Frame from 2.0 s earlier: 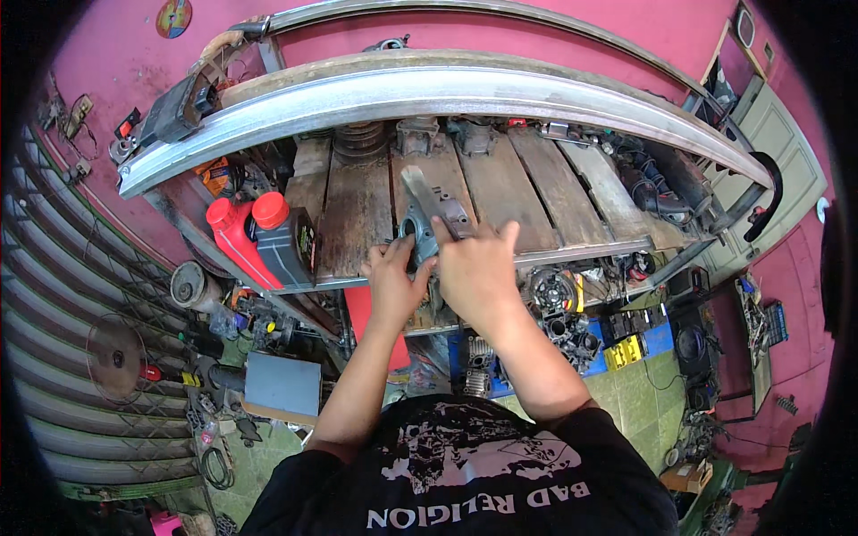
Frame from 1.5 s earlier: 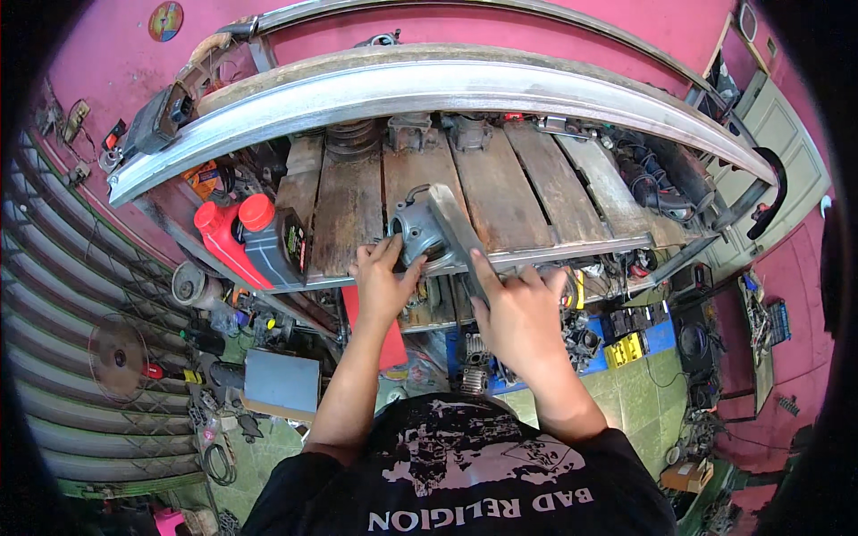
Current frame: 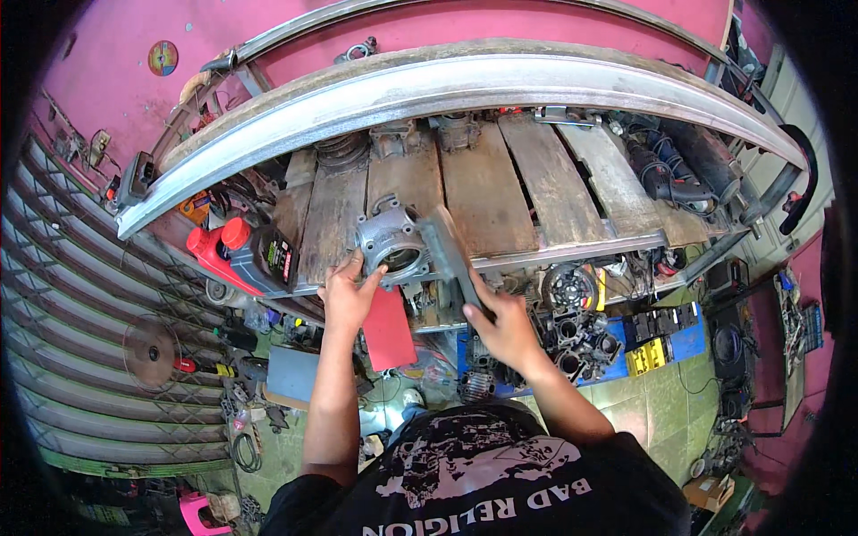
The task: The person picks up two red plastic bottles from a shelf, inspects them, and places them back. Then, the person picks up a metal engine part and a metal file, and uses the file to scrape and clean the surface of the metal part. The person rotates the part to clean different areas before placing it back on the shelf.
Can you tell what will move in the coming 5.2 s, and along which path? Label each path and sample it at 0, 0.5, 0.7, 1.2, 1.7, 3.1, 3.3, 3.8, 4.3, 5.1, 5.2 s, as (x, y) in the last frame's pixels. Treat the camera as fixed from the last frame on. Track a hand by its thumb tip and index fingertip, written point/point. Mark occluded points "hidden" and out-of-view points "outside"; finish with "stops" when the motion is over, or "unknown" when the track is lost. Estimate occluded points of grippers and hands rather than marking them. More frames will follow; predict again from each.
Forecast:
wooden-handled wire brush: (454, 255) (446, 250) (456, 273) (453, 274) (449, 273) (434, 286) (447, 252) (437, 254) (444, 246) (440, 279) (436, 256)
left hand: (380, 271)/(358, 250) (381, 273)/(361, 251) (381, 273)/(360, 250) (378, 273)/(354, 251) (380, 270)/(357, 249) (397, 265)/(372, 248) (402, 271)/(380, 251) (392, 269)/(389, 261) (391, 270)/(387, 258) (377, 256)/(362, 243) (379, 254)/(365, 243)
right hand: (464, 306)/(469, 268) (454, 300)/(462, 262) (461, 326)/(471, 292) (455, 305)/(464, 277) (448, 306)/(460, 281) (422, 313)/(447, 289) (439, 266)/(453, 249) (425, 271)/(451, 253) (442, 264)/(457, 243) (439, 305)/(455, 265) (436, 287)/(454, 249)

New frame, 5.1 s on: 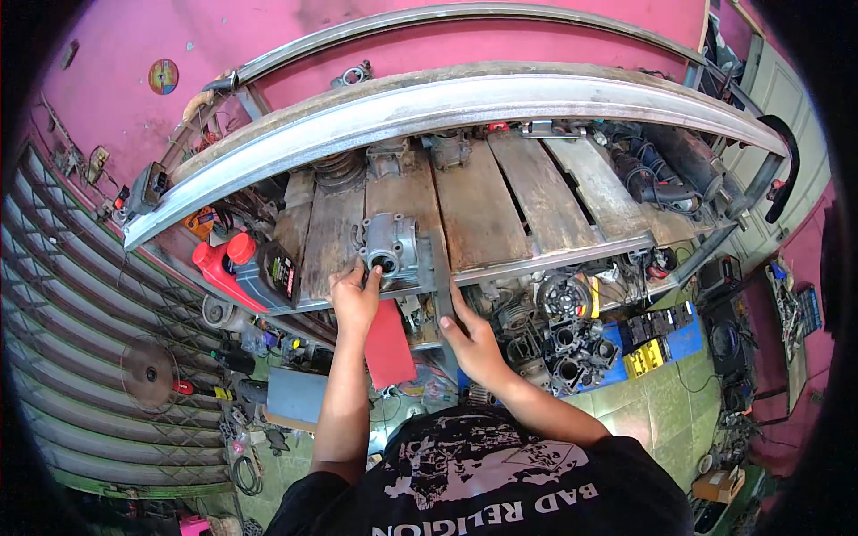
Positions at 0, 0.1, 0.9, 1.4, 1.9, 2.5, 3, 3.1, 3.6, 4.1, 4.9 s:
wooden-handled wire brush: (440, 288) (436, 267) (446, 290) (438, 300) (449, 277) (442, 275) (436, 273) (433, 298) (439, 275) (429, 264) (425, 254)
left hand: (378, 270)/(363, 259) (379, 269)/(365, 258) (392, 276)/(379, 263) (393, 267)/(384, 224) (384, 259)/(374, 233) (380, 257)/(365, 230) (375, 259)/(362, 237) (377, 258)/(363, 237) (377, 258)/(360, 241) (377, 256)/(359, 249) (377, 256)/(359, 251)
right hand: (440, 313)/(454, 274) (437, 296)/(451, 260) (439, 319)/(462, 283) (426, 328)/(456, 293) (449, 310)/(463, 271) (437, 301)/(453, 265) (429, 291)/(436, 267) (425, 319)/(446, 283) (432, 299)/(451, 268) (420, 307)/(442, 261) (425, 283)/(439, 238)

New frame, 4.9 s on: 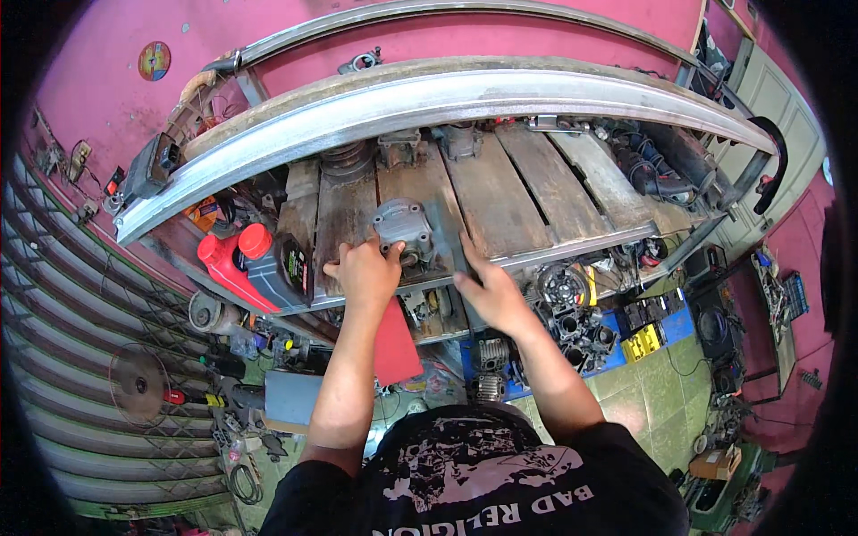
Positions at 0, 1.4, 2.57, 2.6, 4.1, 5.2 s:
wooden-handled wire brush: (454, 245) (452, 264) (446, 279) (447, 284) (447, 288) (445, 261)
left hand: (400, 248)/(378, 243) (402, 244)/(376, 242) (401, 242)/(378, 244) (400, 242)/(377, 245) (397, 256)/(383, 254) (420, 261)/(407, 265)
right hand: (457, 275)/(468, 229) (438, 286)/(464, 257) (435, 329)/(465, 282) (435, 327)/(467, 280) (436, 313)/(460, 270) (431, 288)/(460, 257)

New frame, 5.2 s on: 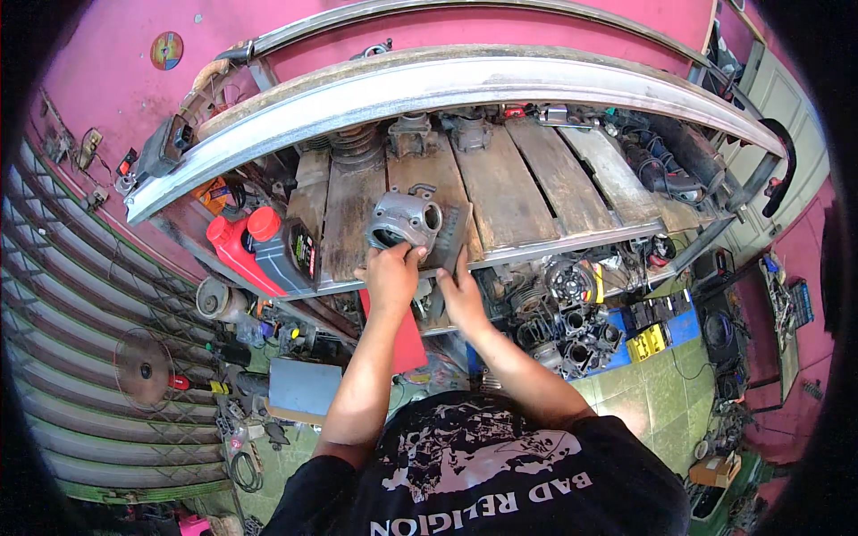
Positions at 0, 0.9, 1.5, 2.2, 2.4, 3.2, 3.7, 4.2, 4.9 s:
wooden-handled wire brush: (450, 251) (444, 250) (458, 243) (431, 275) (444, 259) (441, 289) (492, 209) (478, 205) (459, 203)
left hand: (426, 250)/(413, 253) (415, 256)/(408, 253) (403, 253)/(383, 233) (409, 247)/(398, 237) (402, 245)/(397, 237) (403, 244)/(398, 236) (433, 275)/(395, 236) (405, 279)/(375, 255) (415, 282)/(393, 251)
right hand: (436, 277)/(466, 246) (443, 301)/(471, 251) (449, 270)/(477, 231) (416, 298)/(458, 261) (442, 297)/(472, 252) (435, 326)/(461, 276) (502, 234)/(489, 204) (503, 242)/(491, 213) (447, 265)/(442, 210)

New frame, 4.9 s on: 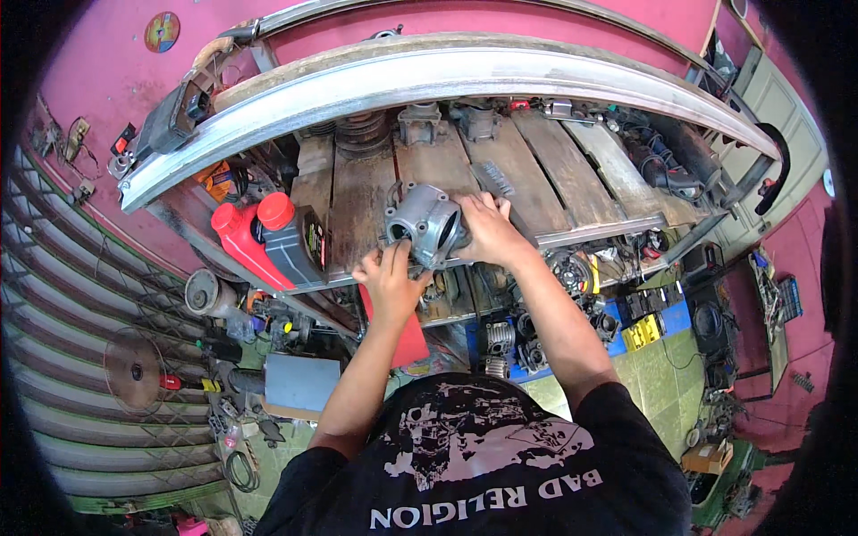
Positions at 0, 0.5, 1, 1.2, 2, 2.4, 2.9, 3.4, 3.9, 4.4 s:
silver metal engine cylinder head: (424, 224) (422, 214) (391, 197) (393, 196) (402, 212) stops
wooden-handled wire brush: (499, 196) (499, 196) (499, 196) (502, 198) (433, 204) (401, 202) (438, 218) (435, 218) (413, 249) (419, 249)
left hand: (428, 273)/(407, 241) (408, 239)/(390, 222) (376, 213)/(375, 218) (378, 219)/(379, 224) (394, 241)/(386, 232) (391, 237)/(389, 233) (387, 229)/(392, 225) (386, 232)/(391, 226) (382, 232)/(388, 227) (386, 235)/(385, 231)
right hand: (460, 256)/(456, 199) (444, 235)/(457, 192) (444, 182)/(452, 168) (514, 219)/(518, 198) (463, 268)/(477, 224) (423, 261)/(428, 225) (440, 280)/(445, 244) (442, 278)/(450, 241) (432, 292)/(437, 260) (437, 294)/(442, 262)

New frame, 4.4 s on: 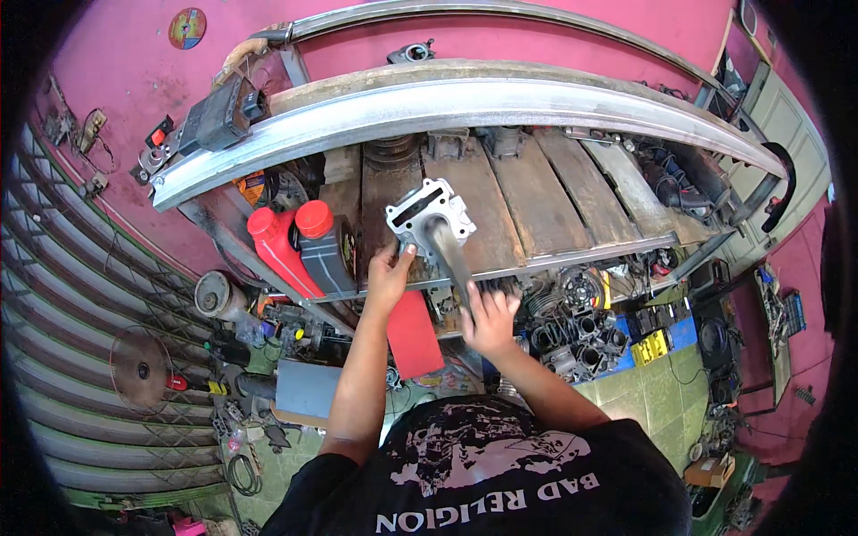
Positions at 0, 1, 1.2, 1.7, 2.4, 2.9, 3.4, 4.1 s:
silver metal engine cylinder head: (429, 220) (427, 221) (425, 227) (427, 226) (432, 233) (421, 212) (415, 237) (401, 226)
wooden-handled wire brush: (453, 263) (426, 227) (491, 262) (539, 210) stops
left hand: (415, 248)/(413, 243) (409, 249)/(408, 243) (409, 251)/(408, 246) (412, 252)/(407, 250) (416, 267)/(414, 255) (407, 250)/(388, 211) (407, 275)/(378, 236) (402, 266)/(383, 228)
right hand: (463, 306)/(470, 276) (446, 282)/(448, 247) (501, 299)/(505, 268) (549, 237)/(544, 212) (460, 245)/(427, 180) (458, 230)/(439, 201) (457, 255)/(437, 246) (438, 242)/(415, 235)

